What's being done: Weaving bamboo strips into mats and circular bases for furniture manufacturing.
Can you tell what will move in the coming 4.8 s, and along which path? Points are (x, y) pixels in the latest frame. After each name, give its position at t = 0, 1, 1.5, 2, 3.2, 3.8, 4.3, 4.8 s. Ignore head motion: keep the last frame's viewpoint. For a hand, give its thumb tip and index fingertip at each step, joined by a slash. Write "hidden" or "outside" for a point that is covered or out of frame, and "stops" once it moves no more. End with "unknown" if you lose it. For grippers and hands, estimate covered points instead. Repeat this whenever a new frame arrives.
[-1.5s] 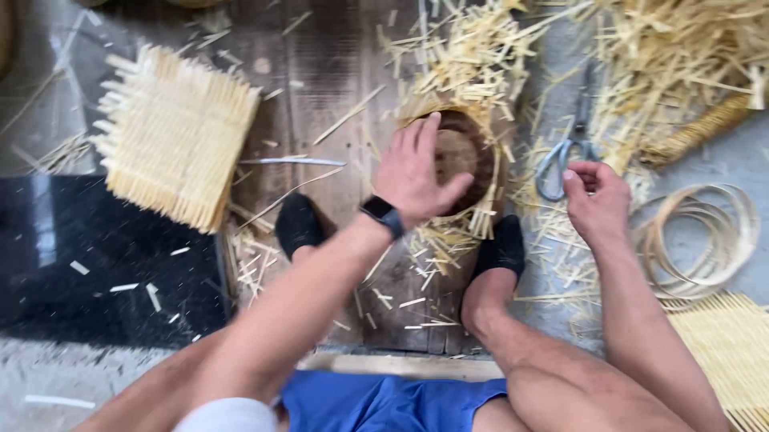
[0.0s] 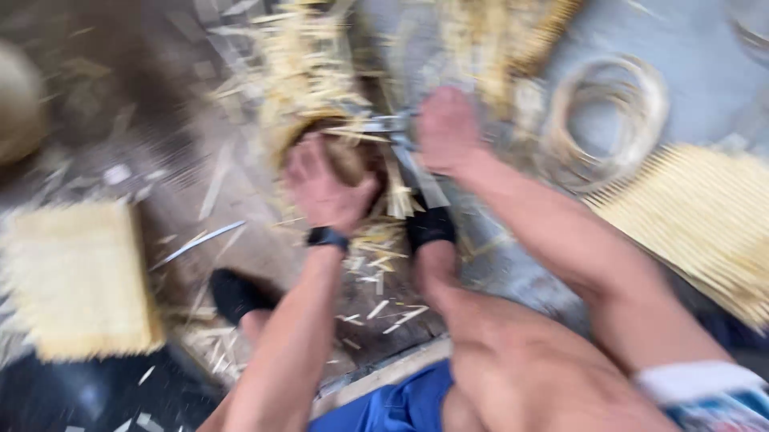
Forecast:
large metal scissors: (396, 125) (393, 132) (402, 112) (410, 122) (388, 122) (414, 115) (421, 115) (458, 86)
round dark wooden mold: (339, 166) (328, 167) (323, 161) (333, 163) (336, 169) (331, 173) (336, 177) (353, 180)
round woven bamboo tray: (336, 163) (326, 166) (322, 163) (332, 163) (335, 170) (331, 173) (336, 177) (352, 178)
left hand: (369, 177)/(311, 132) (351, 190)/(319, 124) (356, 192)/(318, 127) (369, 192)/(325, 132) (366, 198)/(336, 141) (353, 210)/(344, 146) (347, 221)/(363, 164) (349, 121)/(338, 118)
right hand: (422, 141)/(433, 114) (427, 133)/(439, 127) (428, 127)/(449, 121) (443, 119)/(457, 118) (412, 135)/(436, 107) (439, 126)/(465, 122) (446, 128)/(461, 126) (389, 147)/(394, 140)

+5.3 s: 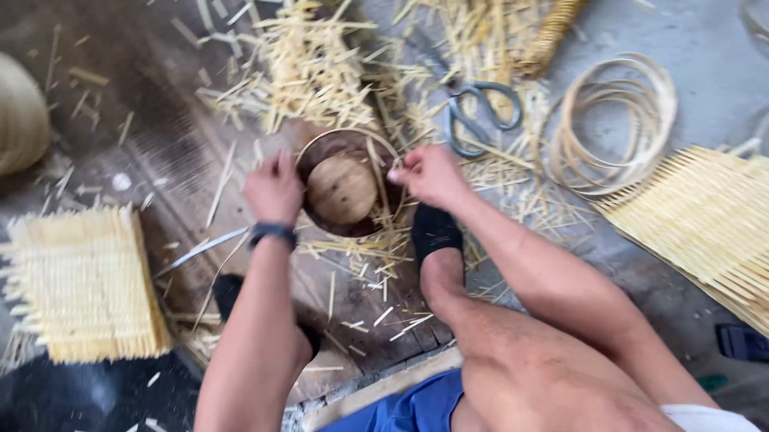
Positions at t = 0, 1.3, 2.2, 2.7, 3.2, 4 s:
round dark wooden mold: (346, 185) (344, 180) (401, 187) (367, 203) (328, 197) hidden
round woven bamboo tray: (346, 184) (318, 170) (328, 259) hidden hidden hidden
woven bamboo mat: (82, 284) (82, 284) (82, 284) (82, 284) (91, 292) (311, 206)
left hand: (296, 159)/(289, 160) (312, 227)/(302, 203) (283, 270)/(287, 271) (331, 197)/(347, 201) (160, 292)/(115, 295) (322, 282)/(325, 261)
right hand: (393, 172)/(408, 165) (358, 192)/(372, 157) (423, 206)/(411, 160) (395, 198)/(369, 196) (375, 198)/(368, 194) (369, 182)/(363, 171)

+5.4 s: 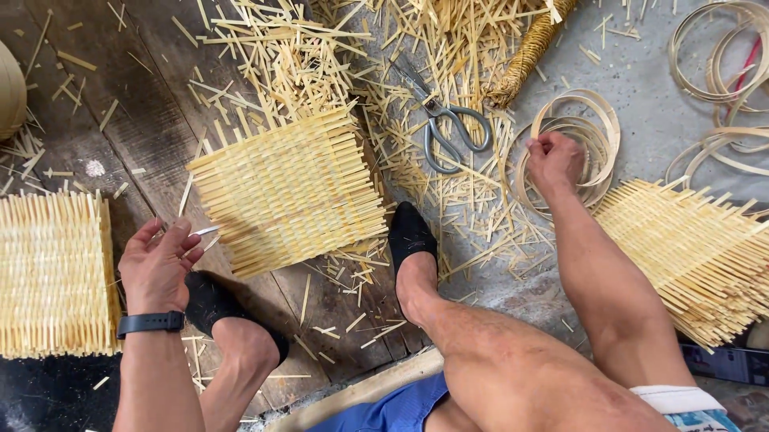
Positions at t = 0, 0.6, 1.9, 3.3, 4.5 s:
thin bamboo hoop: (574, 142) (595, 132) (282, 282) (271, 195) (292, 194)
left hand: (182, 226)/(158, 223) (166, 221)/(141, 208) (141, 211)/(208, 240) (200, 206)/(201, 202) (240, 213)/(233, 211)
right hand: (530, 144)/(537, 145) (577, 170)/(580, 170) (216, 217)/(228, 195) (320, 169)/(325, 158) (341, 169)/(346, 161)

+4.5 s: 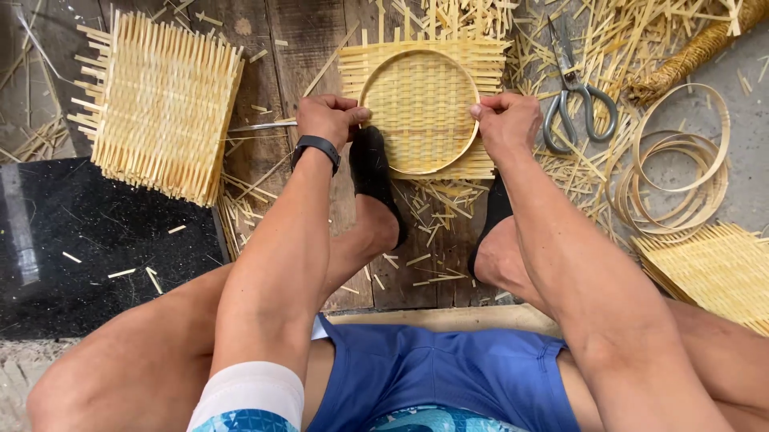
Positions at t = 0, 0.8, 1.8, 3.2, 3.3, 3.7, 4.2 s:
large metal scissors: (572, 83) (572, 83) (572, 83) (562, 76) (560, 80) (574, 120) (530, 101)
round dark wooden mold: hidden hidden hidden (434, 100) (439, 101) (450, 79) (457, 87)
woven bamboo mat: (421, 108) (421, 108) (434, 107) (440, 105) (443, 105) (454, 80) (458, 84)
left hand: (365, 109)/(357, 106) (381, 89)/(364, 78) (425, 47)/(429, 38) (435, 159)/(458, 137) (442, 146)/(459, 95) (463, 118)/(472, 39) (487, 110)/(450, 44)
right hand: (476, 105)/(483, 99) (471, 111)/(475, 128) (420, 162)/(427, 181) (560, 129)/(576, 112) (552, 132)/(578, 108) (547, 152)/(571, 144) (524, 125)/(557, 118)

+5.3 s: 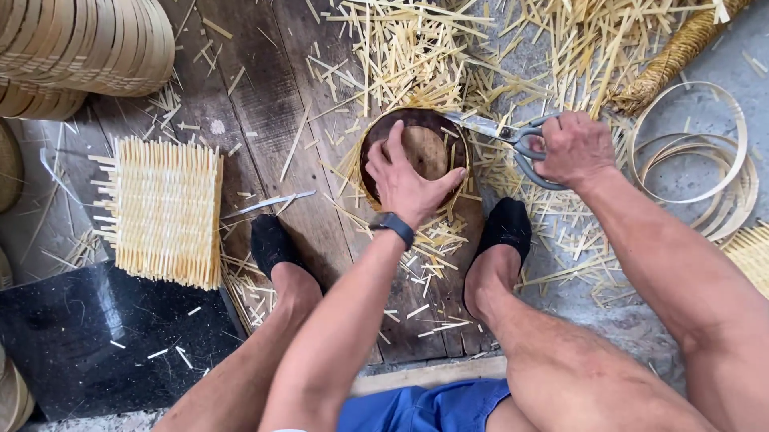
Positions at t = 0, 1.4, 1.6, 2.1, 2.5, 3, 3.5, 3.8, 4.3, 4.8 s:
large metal scissors: (511, 136) (500, 137) (484, 134) (477, 132) (473, 135) (482, 132) (486, 136) (484, 140) (484, 149) (537, 110)
round dark wooden mold: (416, 156) (413, 161) (419, 167) (409, 167) (414, 170) (415, 170) (411, 172) (417, 178) stops
woven bamboo mat: (415, 157) (411, 161) (416, 165) (407, 165) (414, 170) (415, 170) (411, 172) (417, 178) stops
left hand: (454, 181)/(404, 122) (444, 200)/(418, 133) (437, 212)/(433, 143) (423, 210)/(427, 142) (432, 204)/(423, 137) (433, 204)/(422, 135) (424, 207)/(428, 141) (416, 215)/(443, 160) (416, 220)/(447, 163) (417, 156)/(403, 118)
right hand: (528, 145)/(555, 135) (507, 149)/(538, 136) (506, 145)/(529, 131) (500, 146)/(523, 133) (492, 152)/(524, 131) (496, 148)/(525, 127) (513, 148)/(535, 133) (498, 156)/(529, 129) (495, 171)/(522, 149) (532, 150)/(569, 128)

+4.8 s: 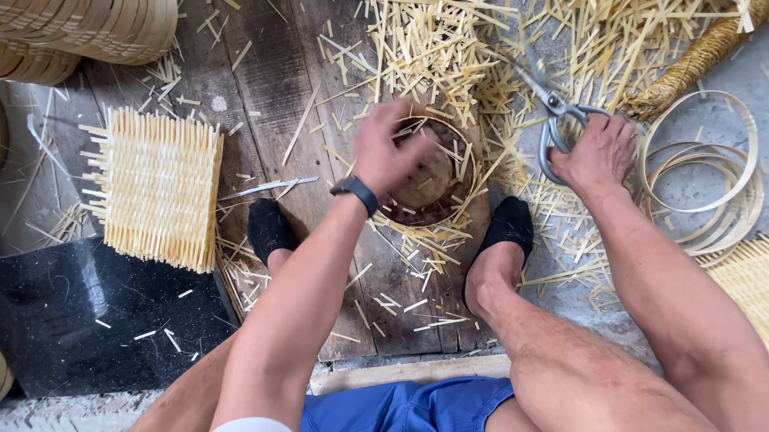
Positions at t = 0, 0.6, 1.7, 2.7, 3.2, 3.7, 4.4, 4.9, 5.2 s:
round dark wooden mold: (422, 172) (441, 177) (439, 163) (454, 162) (462, 183) (498, 184) (400, 174) (406, 164) (388, 155)
woven bamboo mat: (422, 172) (441, 177) (439, 164) (443, 136) (384, 168) (340, 136) hidden hidden hidden
woven bamboo mat: (159, 190) (159, 190) (159, 190) (159, 190) (159, 190) (159, 190) (159, 190) (159, 176) (156, 119)
left hand: (426, 145)/(413, 105) (467, 123)/(451, 119) (406, 196)/(409, 195) (431, 148)/(428, 138) (336, 140)/(359, 150) (306, 170)/(310, 167) (325, 174)/(310, 156) (171, 196)/(154, 183) (148, 171)/(151, 174)
right hand: (543, 146)/(582, 125) (482, 168)/(486, 173) (474, 188)/(471, 189) (433, 197)/(477, 149) (487, 198)/(479, 159) (522, 202)/(521, 161) (452, 185)/(442, 177) (454, 180)/(444, 189) (465, 159)/(451, 161)

